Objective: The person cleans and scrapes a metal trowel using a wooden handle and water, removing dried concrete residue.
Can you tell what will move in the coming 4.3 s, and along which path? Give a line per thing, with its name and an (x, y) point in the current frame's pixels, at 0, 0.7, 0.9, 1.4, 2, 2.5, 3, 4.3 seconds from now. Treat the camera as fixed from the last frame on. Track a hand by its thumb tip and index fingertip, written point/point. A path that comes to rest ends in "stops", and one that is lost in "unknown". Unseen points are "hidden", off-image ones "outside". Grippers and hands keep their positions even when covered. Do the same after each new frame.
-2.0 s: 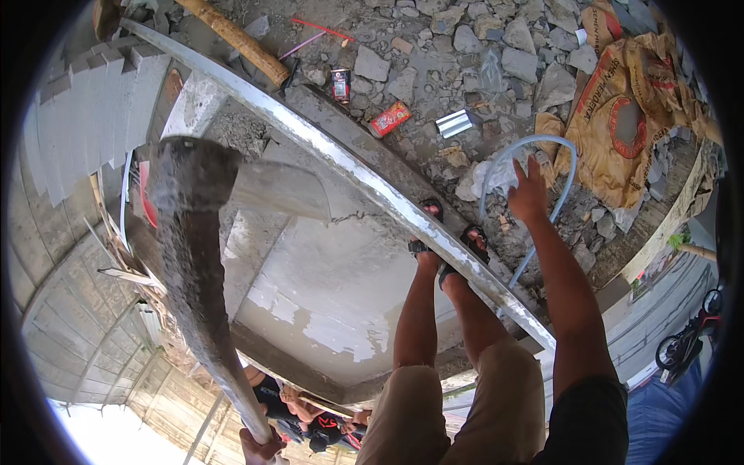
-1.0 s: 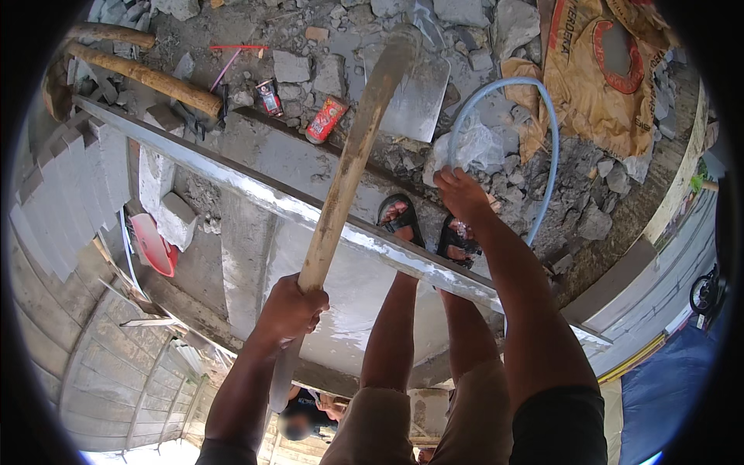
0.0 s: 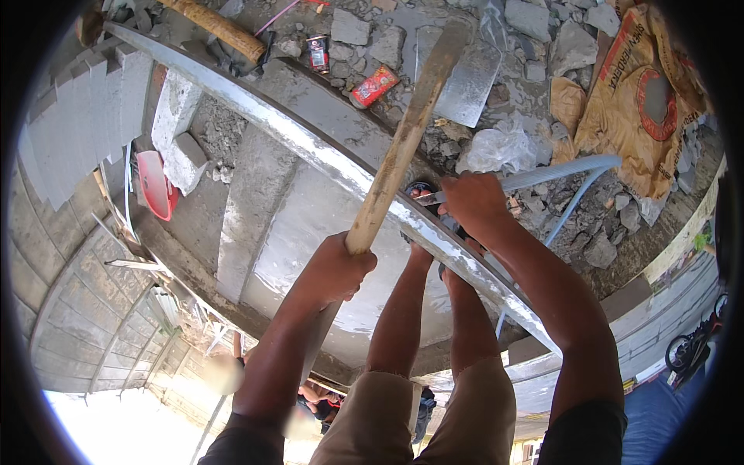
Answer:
hoe with wooden handle: (395, 163) (416, 120) (423, 121) (414, 141) (376, 127) (376, 122) (454, 168) (484, 238)
light blue water hose: (604, 162) (561, 187) (537, 176) (630, 162) (597, 136) stops
small metal channel scraper: hidden hidden hidden hidden hidden (468, 88) (602, 131) (566, 176)
left hand: (369, 260)/(364, 262) (375, 257)/(374, 257) (384, 257)/(382, 253) (404, 226)/(386, 205) (376, 202)/(360, 168) (359, 205)/(339, 164) (414, 257)/(409, 205) (489, 265)/(480, 252)
right hand: (445, 210)/(457, 195) (368, 182)/(346, 156) (335, 160)/(318, 136) (539, 168)/(529, 142) (478, 138)/(482, 127) (456, 97)/(469, 90) (547, 155)/(562, 158) (515, 182)/(529, 167)

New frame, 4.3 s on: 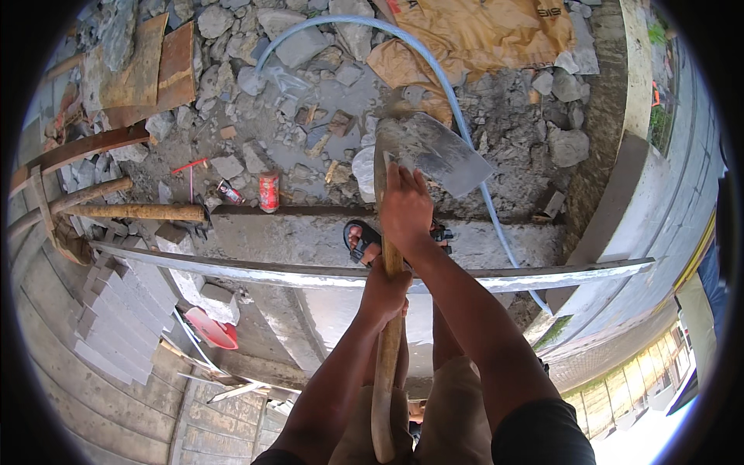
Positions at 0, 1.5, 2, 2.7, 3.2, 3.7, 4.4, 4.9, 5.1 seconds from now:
hoe with wooden handle: (393, 253) (405, 265) (403, 251) (403, 240) (411, 236) (411, 240) (412, 241) (400, 239) (391, 238)
small metal channel scraper: (393, 163) (383, 137) (405, 164) (408, 167) (432, 158) (435, 190) (428, 181) (413, 191) (402, 209)
left hand: (410, 272)/(400, 264) (425, 272)/(409, 266) (420, 276)/(407, 268) (422, 276)/(408, 270) (427, 275)/(411, 266) (427, 275)/(412, 263) (428, 275)/(413, 263) (421, 276)/(412, 268) (413, 276)/(404, 272)
right hand: (392, 187)/(393, 164) (385, 175)/(382, 150) (404, 184)/(405, 160) (408, 180)/(404, 158) (427, 167)/(430, 149) (416, 191)/(429, 186) (426, 194)/(429, 186) (418, 210)/(414, 189) (407, 220)/(401, 198)

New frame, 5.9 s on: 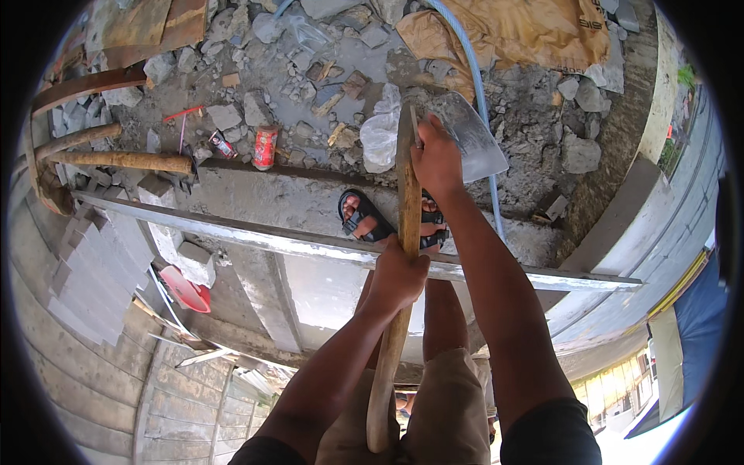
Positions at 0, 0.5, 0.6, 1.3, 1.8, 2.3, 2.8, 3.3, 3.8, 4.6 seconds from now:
hoe with wooden handle: (409, 215) (413, 217) (418, 217) (459, 213) (455, 214) (466, 215) (459, 220) (464, 221) (457, 217) (450, 220)
small metal channel scraper: (417, 128) (406, 154) (421, 172) (480, 141) (463, 155) (499, 180) (481, 171) (478, 138) (469, 143) (465, 145)
left hand: (419, 256)/(404, 249) (424, 256)/(406, 247) (429, 260)/(412, 246) (453, 288)/(431, 247) (452, 290)/(431, 249) (460, 290)/(442, 246) (457, 288)/(438, 246) (457, 290)/(439, 247) (456, 289)/(437, 248) (453, 289)/(431, 249)
right hand: (414, 157)/(410, 135) (422, 177)/(418, 157) (435, 195)/(430, 177) (475, 171)/(479, 148) (472, 176)/(469, 157) (490, 194)/(494, 179) (478, 191)/(484, 169) (474, 164)/(478, 152) (474, 160)/(475, 144) (467, 161)/(472, 146)

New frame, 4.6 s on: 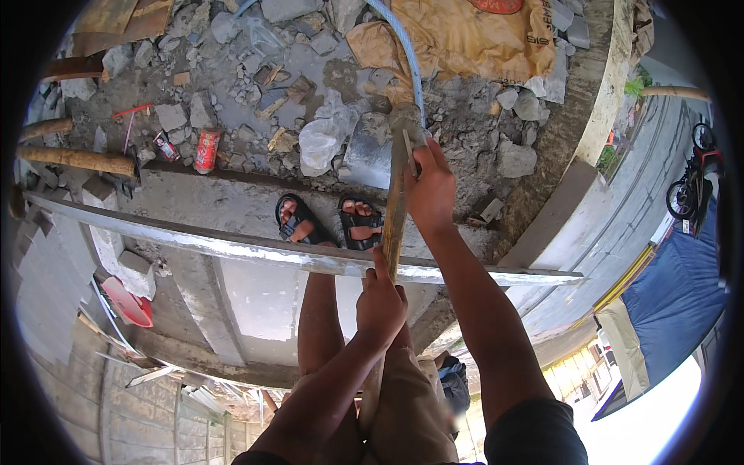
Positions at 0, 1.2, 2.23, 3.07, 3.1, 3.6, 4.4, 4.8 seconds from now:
hoe with wooden handle: (394, 221) (409, 227) (408, 222) (430, 239) (429, 241) (434, 242) (422, 251) (427, 255)
small metal channel scraper: (413, 149) (425, 157) (437, 163) (449, 188) (447, 194) (453, 167) (439, 203) (442, 197)
left hand: (398, 289)/(375, 249) (402, 287)/(385, 246) (416, 327)/(407, 297) (429, 322)/(407, 287) (428, 322)/(406, 287) (430, 320)/(407, 286) (423, 318)/(402, 284) (433, 321)/(430, 312)
right hand: (414, 164)/(419, 150) (423, 186)/(423, 173) (437, 176)/(441, 163) (451, 200)/(453, 193) (450, 203)/(453, 197) (452, 191)/(453, 182) (449, 204)/(449, 196) (450, 207)/(444, 195)

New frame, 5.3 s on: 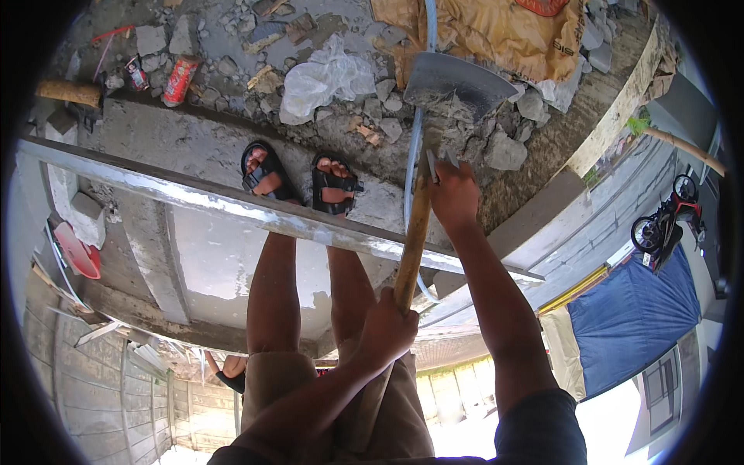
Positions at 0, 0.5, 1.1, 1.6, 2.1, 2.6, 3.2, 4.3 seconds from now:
hoe with wooden handle: (415, 238) (407, 243) (406, 241) (405, 245) (417, 244) (409, 245) (409, 240) (398, 229)
small metal channel scraper: (437, 164) (429, 172) (437, 182) (434, 160) (434, 150) (427, 169) (434, 170) (437, 171)
left hand: (409, 311)/(395, 299) (405, 309)/(389, 296) (405, 308)/(389, 295) (403, 308)/(389, 295) (410, 310)/(395, 297) (408, 309)/(393, 297) (407, 308)/(390, 293) (390, 310)/(387, 308)
right hand: (434, 184)/(436, 169) (429, 183)/(432, 176) (430, 188)/(434, 188) (426, 175)/(431, 169) (429, 173)/(431, 164) (426, 183)/(429, 172) (433, 185)/(433, 175) (436, 181)/(438, 171)

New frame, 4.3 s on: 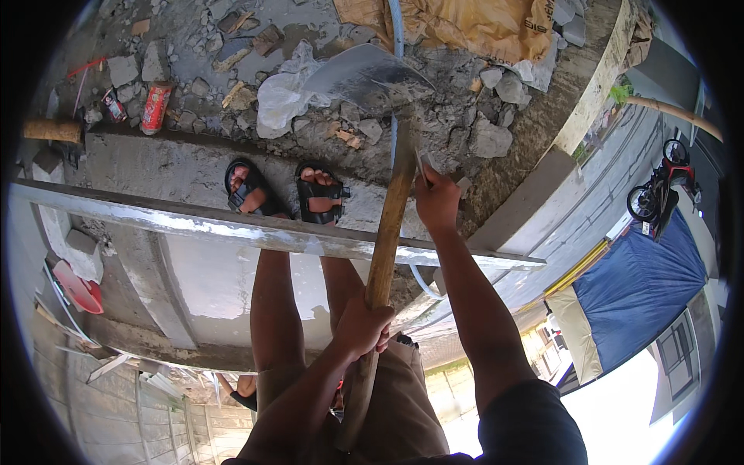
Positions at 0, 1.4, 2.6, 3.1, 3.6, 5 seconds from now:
hoe with wooden handle: (389, 230) (392, 225) (380, 228) (389, 228) (380, 230) (390, 213)
small metal channel scraper: (423, 166) (427, 142) (410, 166) (416, 132) (408, 142) (427, 136)
right hand: (423, 177)/(424, 167) (420, 161)/(421, 149) (408, 174)/(411, 160) (409, 155)/(413, 139) (409, 155)/(414, 141) (425, 147)/(430, 129)

